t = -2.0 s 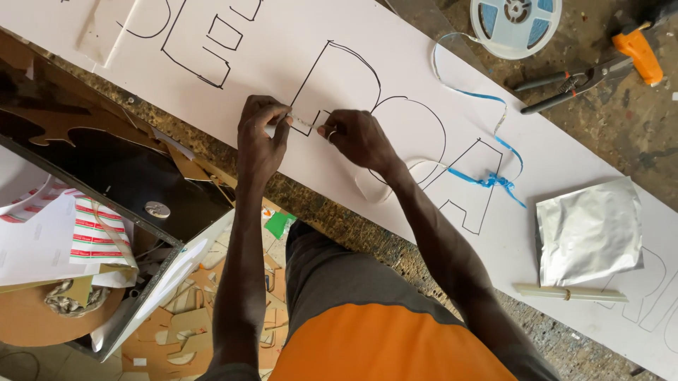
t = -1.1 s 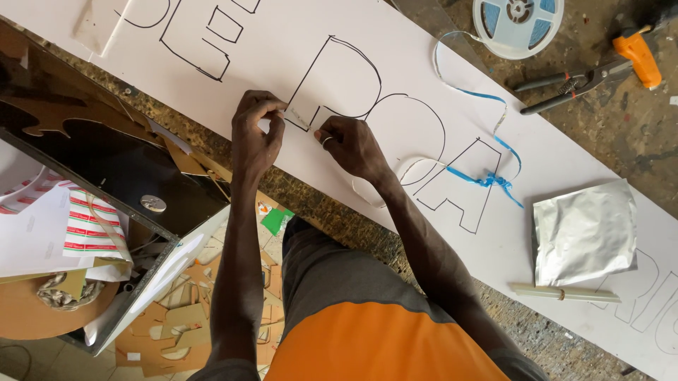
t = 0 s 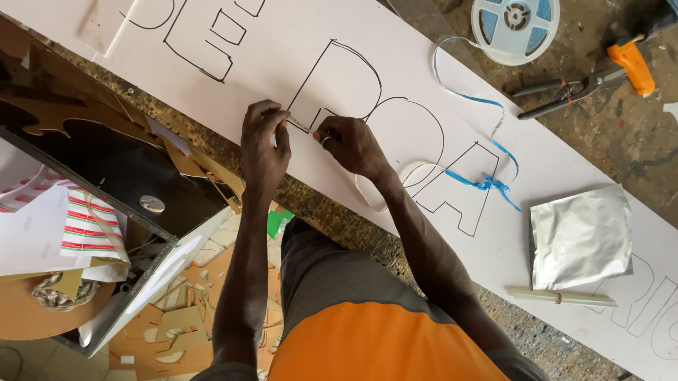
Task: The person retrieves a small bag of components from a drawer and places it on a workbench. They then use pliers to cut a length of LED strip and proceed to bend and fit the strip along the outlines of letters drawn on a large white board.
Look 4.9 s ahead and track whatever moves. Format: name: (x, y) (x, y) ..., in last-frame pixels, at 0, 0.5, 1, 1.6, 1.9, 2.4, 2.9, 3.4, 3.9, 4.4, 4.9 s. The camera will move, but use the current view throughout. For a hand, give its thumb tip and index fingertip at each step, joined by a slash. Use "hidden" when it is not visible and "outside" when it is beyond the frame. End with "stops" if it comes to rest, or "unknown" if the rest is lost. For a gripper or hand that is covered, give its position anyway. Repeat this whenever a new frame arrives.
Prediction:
white LED strip with blue backing: (415, 164) (414, 164) (419, 163) (417, 162) (417, 162) (422, 160) (426, 162) (426, 161) (424, 163) (425, 161) (412, 193)
right hand: (323, 141)/(317, 139) (321, 138)/(316, 138) (318, 138)/(317, 136) (319, 138)/(317, 136) (319, 139)/(316, 134) (355, 163)/(348, 157) (366, 172)/(360, 168) (371, 176)/(364, 172) (368, 160)/(357, 123) (344, 142)/(326, 103) (424, 190)/(415, 160)

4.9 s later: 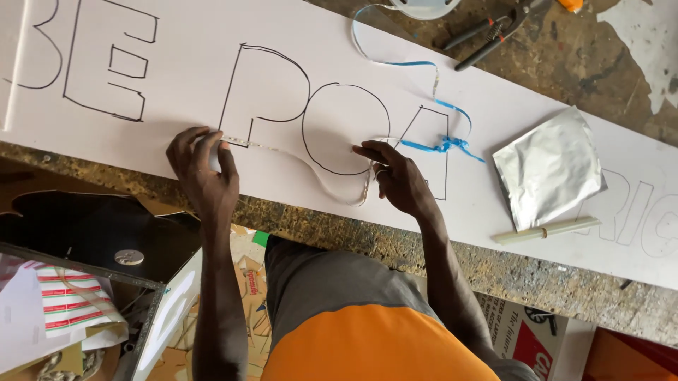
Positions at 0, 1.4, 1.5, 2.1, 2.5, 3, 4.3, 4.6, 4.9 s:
white LED strip with blue backing: (369, 178) (369, 154) (372, 153) (366, 180) (374, 153) (369, 153) (371, 151) stops
left hand: (222, 144)/(223, 134) (217, 144)/(218, 135) (217, 144)/(217, 136) (219, 145)/(218, 137) (220, 146)/(218, 138) (228, 153)/(216, 137) (244, 158)/(236, 140) (244, 156)/(236, 134) (242, 144)/(244, 141)
right hand: (380, 172)/(363, 145) (292, 107)/(276, 66) (274, 98)/(256, 53) (330, 110)/(314, 74) (273, 163)/(269, 139) (271, 150)/(272, 145) (282, 160)/(267, 148) (278, 151)/(268, 143) (272, 147)/(267, 143)

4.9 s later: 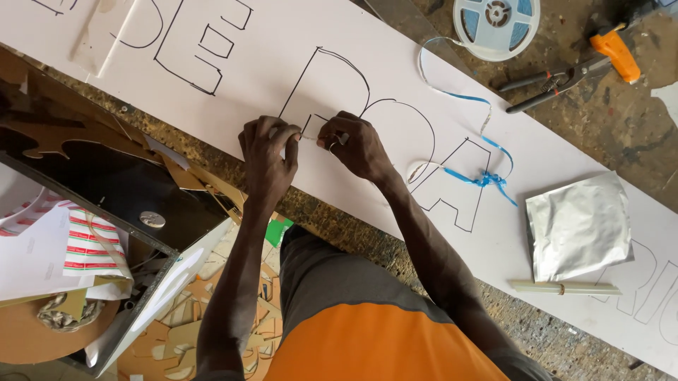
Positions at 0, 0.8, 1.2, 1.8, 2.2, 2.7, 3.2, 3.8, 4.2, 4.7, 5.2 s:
left hand: (298, 135)/(301, 131) (292, 131)/(296, 127) (299, 125)/(293, 122) (301, 124)/(292, 117) (299, 127)/(290, 114) (299, 128)/(292, 118) (300, 128)/(293, 121) (305, 120)/(299, 113) (307, 114)/(309, 110) (315, 113)/(314, 106) (312, 112)/(312, 110)
right hand: (324, 143)/(320, 138) (314, 114)/(306, 106) (315, 115)/(307, 108) (316, 114)/(308, 108) (314, 113)/(308, 108) (310, 116)/(309, 110) (319, 117)/(310, 106) (320, 109)/(308, 99) (329, 114)/(316, 108) (329, 102)/(321, 97) (330, 110)/(326, 103)

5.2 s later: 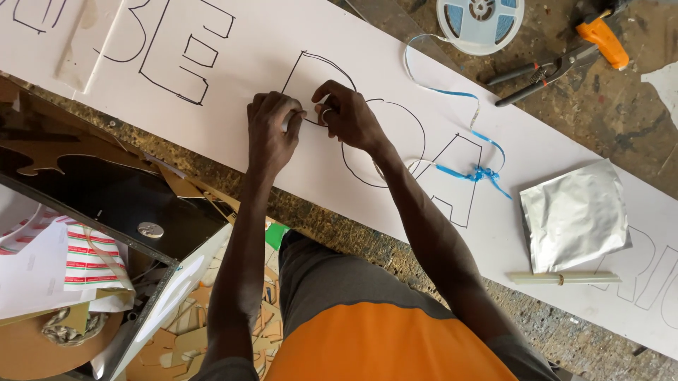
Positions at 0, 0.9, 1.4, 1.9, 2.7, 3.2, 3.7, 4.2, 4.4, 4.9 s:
white LED strip with blue backing: (415, 162) (412, 161) (412, 160) (412, 162) (424, 160) (425, 160) (431, 166) (405, 163) (407, 163) (411, 163)
left hand: (301, 114)/(301, 111) (300, 111)/(296, 109) (304, 127)/(302, 116) (305, 118)/(300, 117) (319, 122)/(305, 108) (310, 124)/(302, 105) (291, 126)/(297, 117) (306, 142)/(311, 129) (308, 151)/(308, 149) (338, 143)/(332, 122)
right hand: (319, 110)/(314, 103) (319, 121)/(311, 116) (321, 125)/(307, 114) (330, 130)/(313, 114) (360, 136)/(356, 128) (364, 138)/(357, 128) (360, 133)/(350, 129) (417, 152)/(408, 146) (423, 153)/(412, 150) (412, 124)/(406, 121)

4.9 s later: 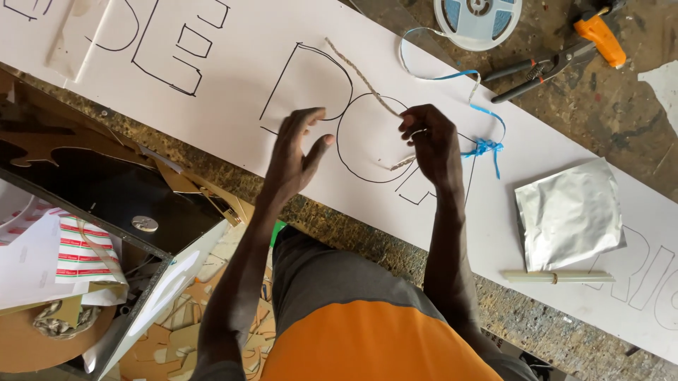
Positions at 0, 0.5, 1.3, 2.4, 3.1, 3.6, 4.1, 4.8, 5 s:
white LED strip with blue backing: (407, 160) (390, 156) (414, 156) (402, 159) (405, 158) (410, 157) (412, 155) stops
left hand: (333, 138)/(327, 116) (348, 120)/(351, 119) (321, 128)/(322, 110) (286, 101)/(280, 95) (300, 105)/(282, 99) (297, 104)/(282, 98) (316, 132)/(308, 111) (327, 140)/(310, 111) (328, 140)/(309, 109)
right hand: (408, 120)/(403, 117) (399, 149)/(389, 141) (339, 130)/(330, 140) (311, 111)/(313, 128) (313, 113)/(313, 127) (337, 122)/(338, 134) (339, 127)/(335, 130) (341, 127)/(337, 131) (345, 125)/(340, 127)

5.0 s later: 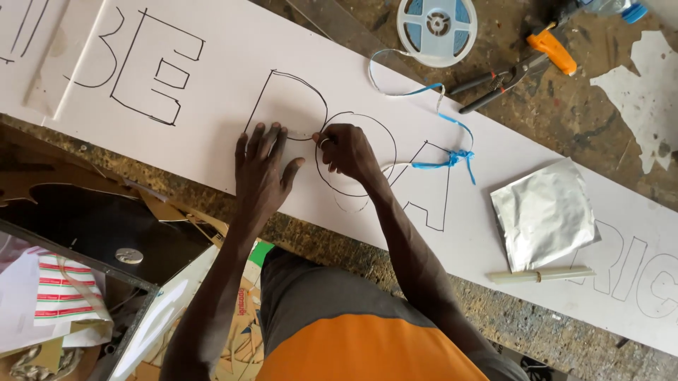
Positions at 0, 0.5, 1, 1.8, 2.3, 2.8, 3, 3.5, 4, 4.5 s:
white LED strip with blue backing: (390, 165) (390, 164) (368, 185) (367, 184) stops
left hand: (305, 159)/(285, 131) (307, 162)/(290, 132) (314, 167)/(295, 133) (325, 174)/(302, 132) (331, 171)/(308, 134) (330, 170)/(310, 131) (331, 169)/(312, 131) (322, 154)/(311, 124) (327, 152)/(314, 127) (322, 107)/(319, 90)
right hand: (321, 144)/(317, 146) (317, 143)/(316, 148) (348, 142)/(344, 141) (347, 136)/(345, 136) (348, 130)/(344, 129) (342, 119)/(339, 115) (338, 115)/(332, 111) (334, 112)/(328, 106) (322, 105)/(319, 101) (331, 106)/(320, 92)

